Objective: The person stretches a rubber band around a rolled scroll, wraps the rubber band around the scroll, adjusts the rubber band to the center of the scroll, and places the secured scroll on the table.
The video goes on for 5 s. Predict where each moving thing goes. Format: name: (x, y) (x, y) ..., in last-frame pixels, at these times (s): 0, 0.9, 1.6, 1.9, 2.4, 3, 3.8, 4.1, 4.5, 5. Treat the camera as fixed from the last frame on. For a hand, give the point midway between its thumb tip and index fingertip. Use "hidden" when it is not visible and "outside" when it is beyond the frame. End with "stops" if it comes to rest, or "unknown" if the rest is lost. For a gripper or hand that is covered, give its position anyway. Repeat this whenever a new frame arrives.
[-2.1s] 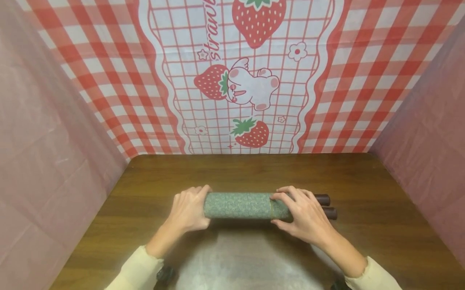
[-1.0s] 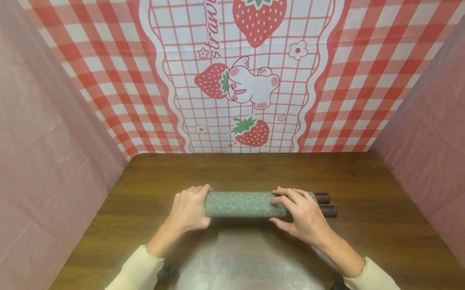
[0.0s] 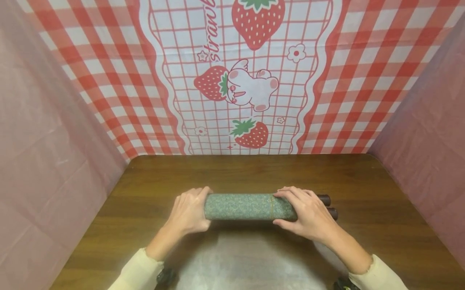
right hand: (278, 209) (278, 209) (272, 211) (275, 212) (272, 210) (274, 210) (271, 210) stops

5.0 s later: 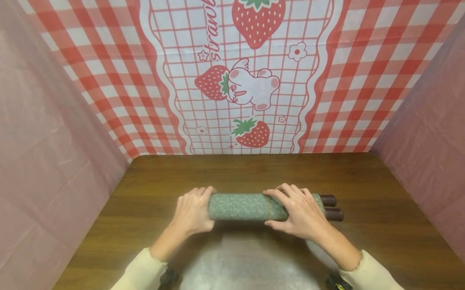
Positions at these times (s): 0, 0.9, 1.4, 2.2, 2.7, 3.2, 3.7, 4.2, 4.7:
green patterned rolled scroll: (259, 207) (259, 206) (257, 206) (259, 207) (261, 209) (252, 206) (255, 201) (257, 183) (257, 183)
thin yellow rubber band: (268, 207) (268, 206) (266, 206) (267, 207) (266, 209) (257, 206) (261, 200) (262, 182) (260, 183)
left hand: (218, 205) (218, 205) (216, 205) (219, 204) (219, 206) (210, 205) (224, 203) (231, 185) (234, 183)
right hand: (269, 208) (267, 211) (271, 207) (272, 208) (268, 209) (287, 206) (288, 201) (288, 183) (285, 183)

